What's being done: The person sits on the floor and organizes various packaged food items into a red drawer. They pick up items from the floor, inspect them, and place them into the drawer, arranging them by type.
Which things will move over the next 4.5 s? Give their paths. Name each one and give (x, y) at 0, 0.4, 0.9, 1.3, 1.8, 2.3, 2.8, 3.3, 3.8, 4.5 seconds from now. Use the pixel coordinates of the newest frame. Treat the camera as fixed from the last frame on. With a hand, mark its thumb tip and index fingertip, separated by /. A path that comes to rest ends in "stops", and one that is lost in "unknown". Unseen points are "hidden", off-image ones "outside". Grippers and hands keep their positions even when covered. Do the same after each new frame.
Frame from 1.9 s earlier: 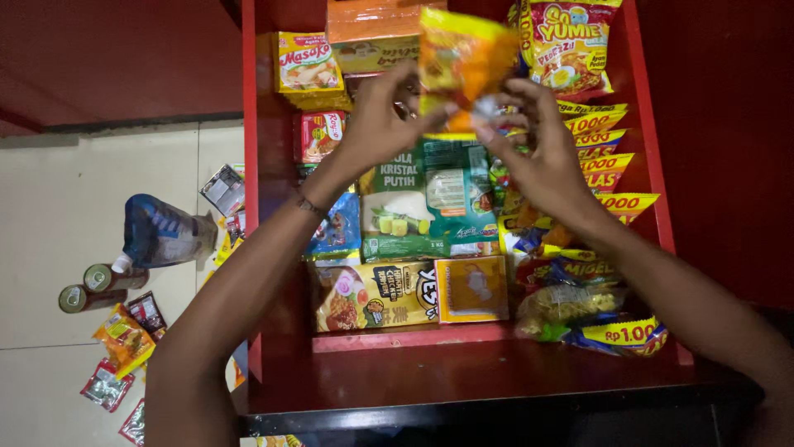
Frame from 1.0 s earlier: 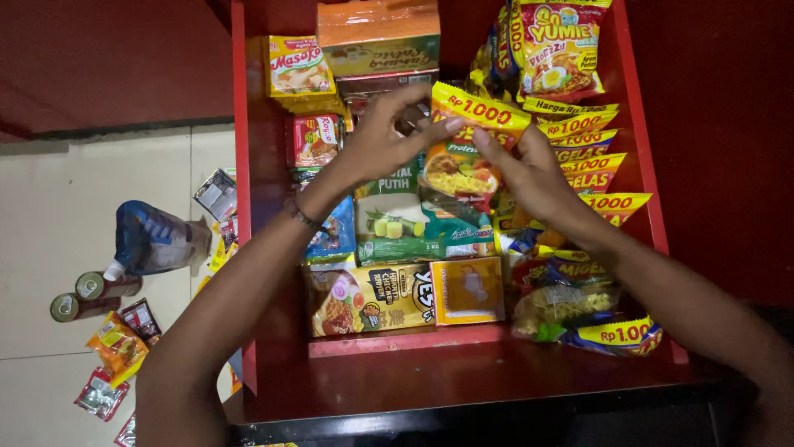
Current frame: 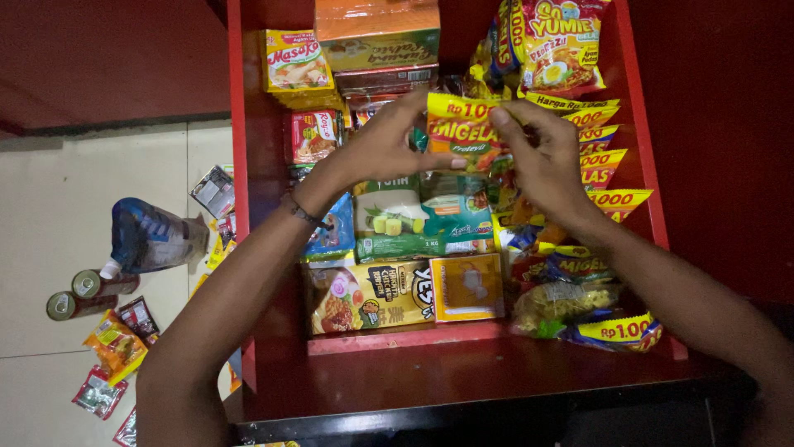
orange and yellow Migelas noodle packet: (465, 133) (454, 136) (457, 90) (462, 110) (437, 72) (478, 93) (455, 77) (498, 92) (483, 90) (556, 13)
left hand: (466, 168)/(459, 115) (454, 165)/(445, 123) (463, 123)/(449, 94) (464, 143)/(461, 100) (449, 111)/(428, 84) (454, 142)/(464, 121) (456, 108)/(438, 90) (466, 148)/(453, 102) (446, 122)/(432, 76) (313, 6)/(301, 6)
right hand: (496, 116)/(490, 121) (485, 130)/(480, 122) (491, 129)/(506, 93) (472, 146)/(483, 111) (467, 149)/(472, 104) (473, 139)/(487, 97) (481, 127)/(511, 79) (478, 117)/(473, 100) (476, 115)/(492, 67) (541, 32)/(557, 6)

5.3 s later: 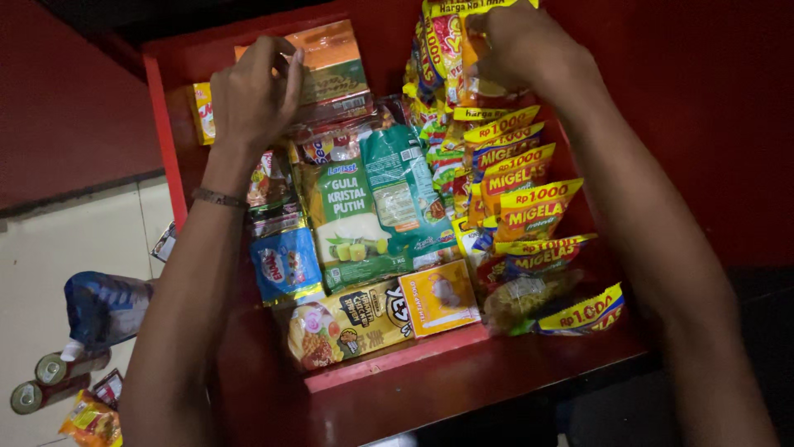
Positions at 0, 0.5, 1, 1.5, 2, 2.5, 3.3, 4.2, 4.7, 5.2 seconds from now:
orange and yellow Migelas noodle packet: (489, 68) (484, 80) (472, 75) hidden hidden hidden (521, 36) stops
orange and yellow Migelas noodle packet: (92, 421) (92, 421) (92, 421) (92, 421) outside outside (425, 145) (413, 211) (407, 80) (428, 87)
left hand: (296, 56)/(287, 57) (297, 61)/(287, 63) (284, 55)/(274, 54) (25, 266)/(18, 275) (97, 339)/(56, 363) (75, 304)/(63, 294) (419, 150)/(436, 90) (416, 190)/(407, 181) (379, 72)/(392, 64) (404, 82)/(408, 84)
right hand: (476, 80)/(472, 23) (484, 98)/(459, 26) (480, 88)/(451, 36) (211, 237)/(150, 230) (193, 241)/(169, 235) (133, 262)/(139, 245) (441, 88)/(435, 81) (425, 133)/(422, 127) (417, 155)/(436, 76) (447, 105)/(442, 89)

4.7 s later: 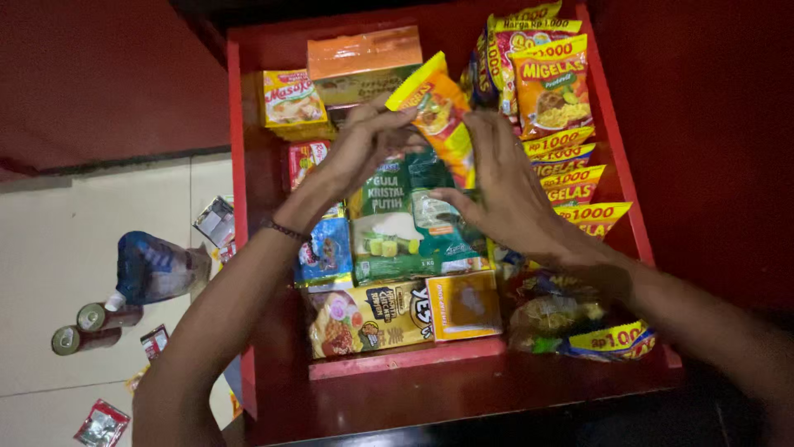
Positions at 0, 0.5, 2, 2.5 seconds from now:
orange and yellow Migelas noodle packet: (437, 114) (458, 119) (439, 131) (447, 121)
left hand: (408, 107)/(423, 99) (434, 118)/(438, 118) (412, 94)/(416, 120) (448, 169)/(449, 140)
right hand: (442, 190)/(466, 115) (475, 145)/(472, 128) (458, 178)/(456, 152) (465, 167)/(461, 154)

